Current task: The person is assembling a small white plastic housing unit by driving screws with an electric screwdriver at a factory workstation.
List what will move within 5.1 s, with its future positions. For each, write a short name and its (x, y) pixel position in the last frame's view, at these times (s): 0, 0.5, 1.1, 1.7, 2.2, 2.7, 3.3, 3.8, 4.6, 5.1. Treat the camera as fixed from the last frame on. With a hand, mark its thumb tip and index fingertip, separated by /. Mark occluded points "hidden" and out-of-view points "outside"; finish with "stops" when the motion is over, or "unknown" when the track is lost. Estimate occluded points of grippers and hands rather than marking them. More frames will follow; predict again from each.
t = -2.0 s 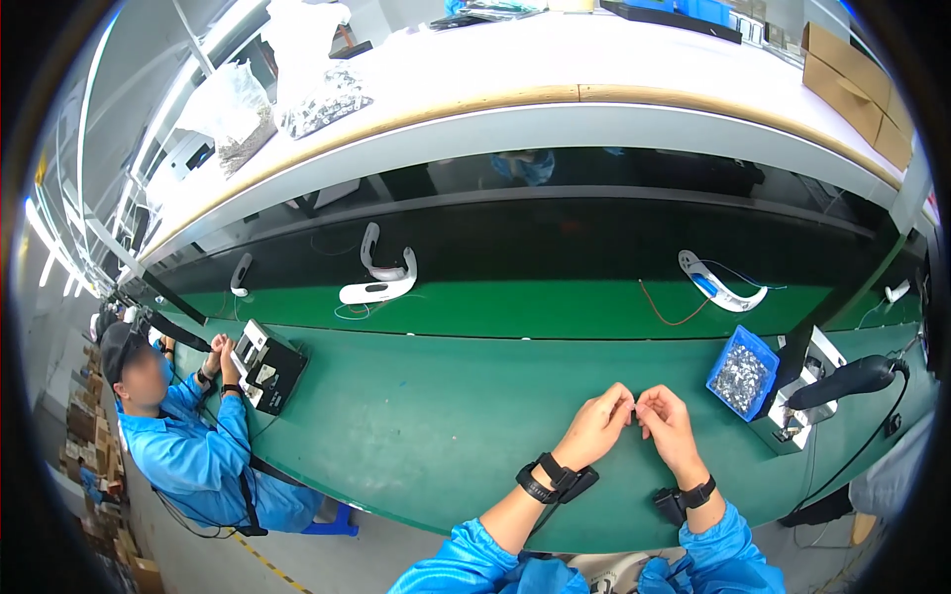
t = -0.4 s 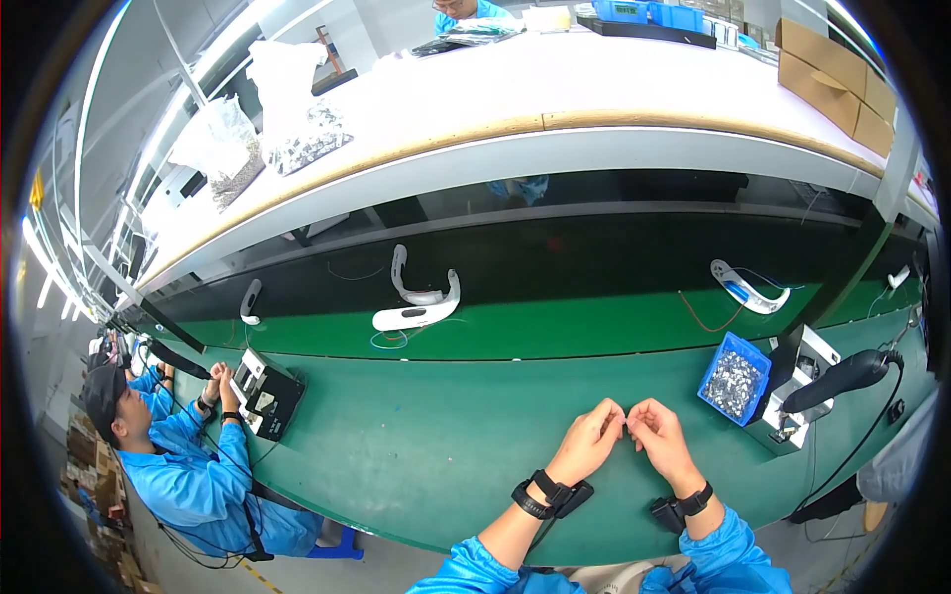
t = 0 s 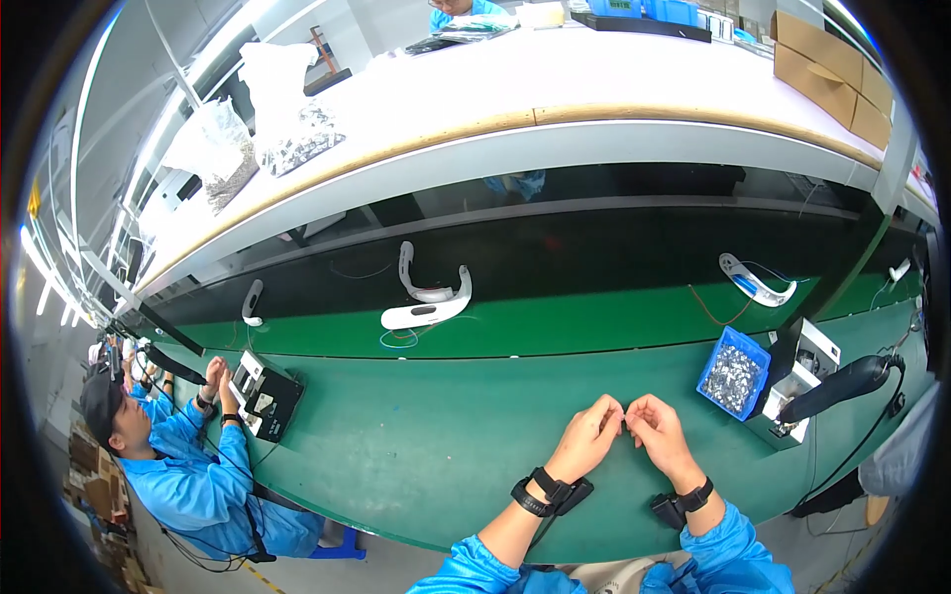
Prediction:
white curved plastic housing with wires: (425, 291) (425, 291) (425, 291) (425, 291) (523, 266) (607, 246) (748, 428) (759, 422) (783, 415) (848, 422)
small metal clip: (624, 417) (623, 417) (616, 414) (612, 414) (611, 414) (614, 413) (694, 440) (701, 457) hidden hidden
left hand: (620, 413)/(617, 417) (619, 414)/(617, 418) (590, 399)/(595, 403) (477, 311)/(476, 305) (495, 302)/(490, 286) (486, 260)/(454, 224) (646, 417)/(666, 396) (692, 453)/(692, 407) (696, 447)/(703, 407) (686, 432)/(690, 397)
right hand: (629, 417)/(629, 418) (628, 416)/(628, 418) (621, 418)/(622, 420) (618, 416)/(619, 418) (616, 416)/(618, 419) (620, 415)/(620, 417) (706, 442)/(706, 441) (703, 462)/(709, 463) (705, 455)/(711, 428) (797, 448)/(812, 426)

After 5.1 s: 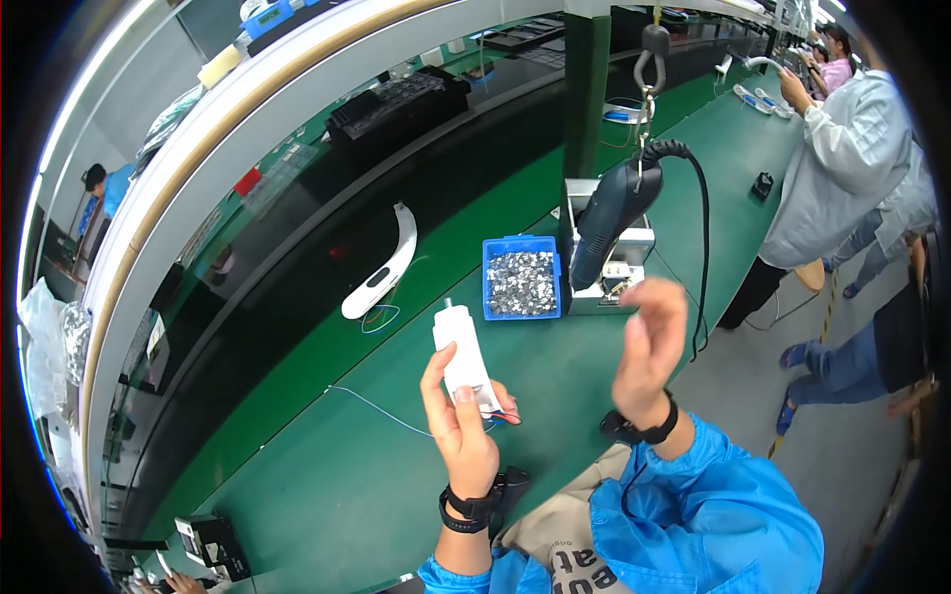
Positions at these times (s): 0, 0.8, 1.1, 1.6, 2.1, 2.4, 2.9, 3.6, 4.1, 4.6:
white curved plastic housing with wires: (465, 359) (482, 332) (479, 336) (486, 331) (475, 346) (487, 356) (490, 351) (466, 332) (482, 337) (488, 340)
dark electric screwdriver: (612, 218) (651, 227) (654, 239) (601, 234) (524, 256) (523, 258) (540, 254) (652, 224) (674, 238) (570, 341)
left hand: (462, 382)/(451, 344) (465, 369)/(458, 334) (466, 363)/(460, 328) (483, 344)/(480, 310) (484, 349)/(480, 317) (486, 349)/(481, 317) (492, 347)/(487, 314) (459, 351)/(452, 314) (494, 358)/(477, 314) (513, 363)/(493, 318)
right hand: (620, 319)/(625, 285) (678, 223)/(622, 224) (708, 227)/(625, 245) (748, 189)/(519, 267) (682, 200)/(470, 284) (671, 203)/(463, 289) (679, 227)/(478, 294) (711, 210)/(628, 224) (755, 218)/(656, 230) (766, 309)/(590, 307)

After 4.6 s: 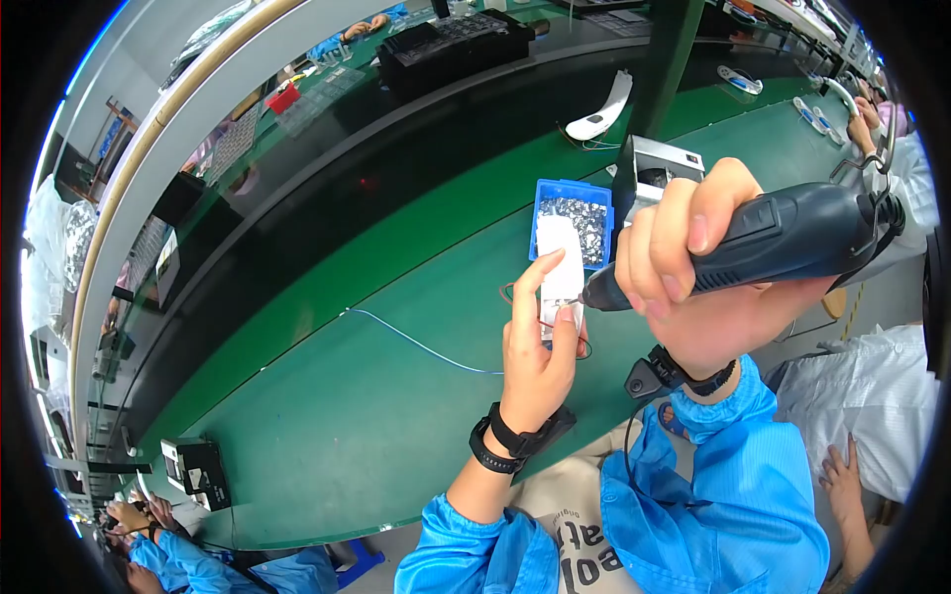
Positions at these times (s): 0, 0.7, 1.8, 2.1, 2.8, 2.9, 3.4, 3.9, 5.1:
white curved plastic housing with wires: (560, 270) (564, 270) (519, 282) (413, 272) (483, 165) stops
dark electric screwdriver: (765, 241) (717, 252) (798, 276) (738, 270) (731, 201) (702, 185) stops
left hand: (567, 305)/(555, 254) (572, 307)/(554, 258) (542, 302)/(524, 280) (437, 265)/(420, 270) (380, 294)/(390, 282) (397, 304)/(407, 293) (436, 307)/(446, 294) (450, 293)/(458, 288) (461, 313)/(461, 308)
right hand: (860, 281)/(715, 239) (840, 281)/(644, 242) (851, 295)/(753, 261) (766, 268)/(684, 248) (702, 237)/(703, 213) (698, 253)/(716, 231) (568, 238)/(565, 227) (565, 204)/(566, 203) (466, 307)/(456, 299)

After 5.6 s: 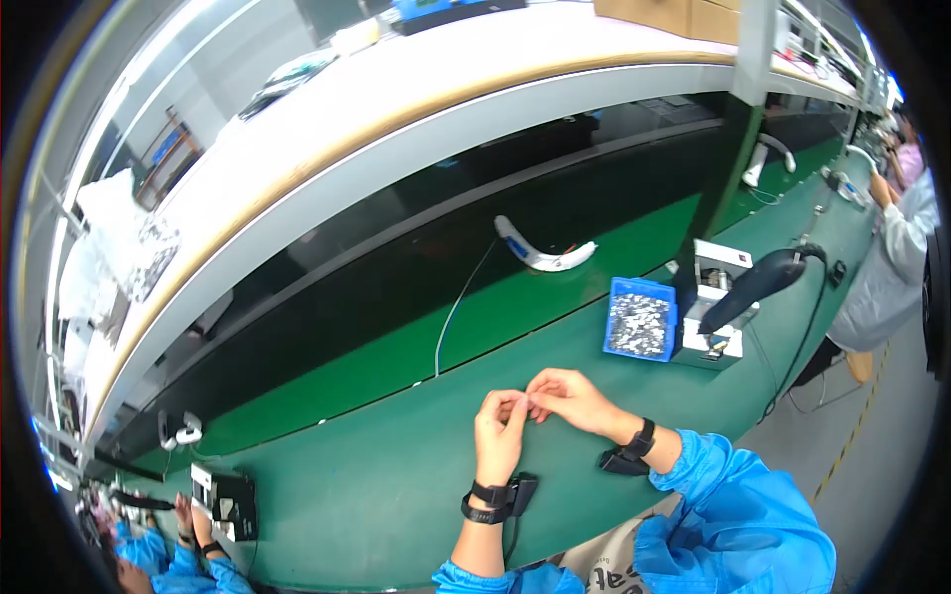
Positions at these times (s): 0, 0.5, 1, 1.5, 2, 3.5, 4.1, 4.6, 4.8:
small metal clip: (528, 396) (512, 402) (510, 408) (512, 408) (505, 401) (523, 403) stops
right hand: (530, 397)/(525, 397) (516, 403)/(515, 406) (516, 403)/(514, 406) (515, 404)/(516, 407) (512, 404)/(509, 405) (530, 401)/(530, 403) stops

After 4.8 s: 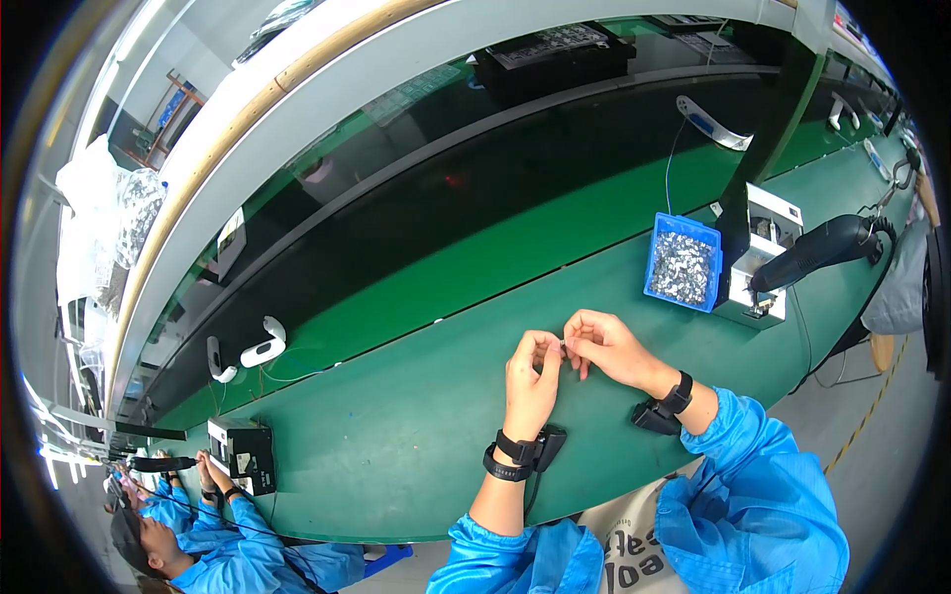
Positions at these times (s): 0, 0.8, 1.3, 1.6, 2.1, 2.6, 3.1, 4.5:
small metal clip: (563, 345) (547, 372) (548, 370) (552, 371) (571, 344) (570, 340) (548, 347) (573, 325)
left hand: (556, 346)/(557, 345) (566, 362)/(557, 348) (565, 362)/(558, 347) (567, 361)/(562, 349) (568, 352)/(563, 338) (562, 342)/(565, 345) (548, 346)/(551, 353) (556, 368)/(537, 301)
right hand: (568, 342)/(568, 344) (559, 370)/(561, 371) (559, 370)/(560, 372) (560, 371)/(562, 371) (574, 341)/(576, 344) (572, 340)/(571, 342) (550, 347)/(552, 348) (584, 322)/(580, 328)

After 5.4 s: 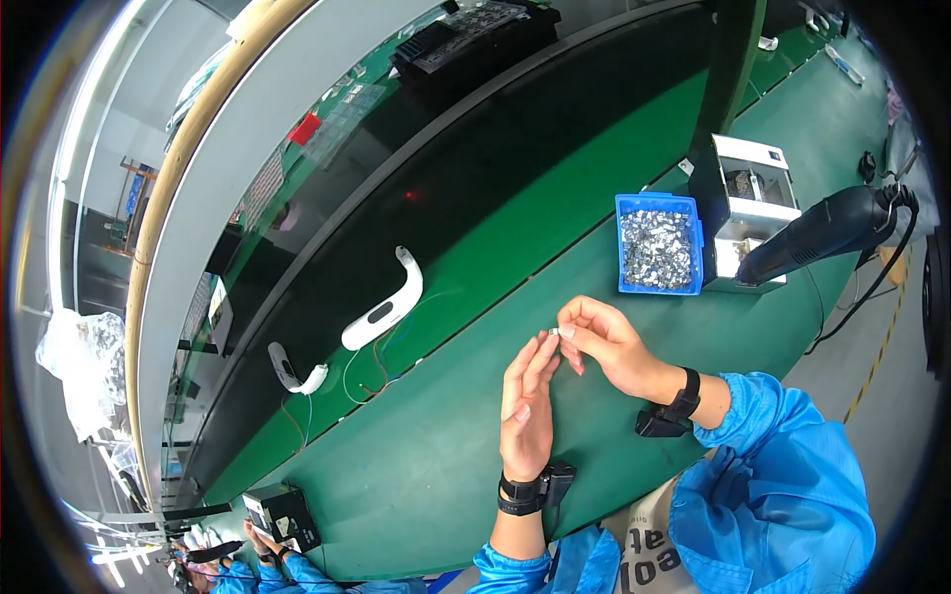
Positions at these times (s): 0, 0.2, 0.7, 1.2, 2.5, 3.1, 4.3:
small metal clip: (556, 331) (562, 330) (555, 341) (558, 334) (536, 342) (553, 314) hidden
white curved plastic housing with wires: (293, 377) (293, 377) (293, 377) (293, 377) (345, 334) (431, 451) (538, 554)
left hand: (527, 410)/(530, 337) (513, 407)/(524, 340) (523, 414)/(529, 352) (538, 412)/(530, 352) (374, 341)/(353, 326) (442, 369)/(462, 364) (542, 396)/(516, 342)
right hand: (564, 325)/(563, 333) (569, 330)/(570, 331) (563, 342)/(564, 340) (567, 335)/(566, 335) (544, 340)/(546, 345) (562, 310)/(562, 315) (619, 378)/(623, 350)

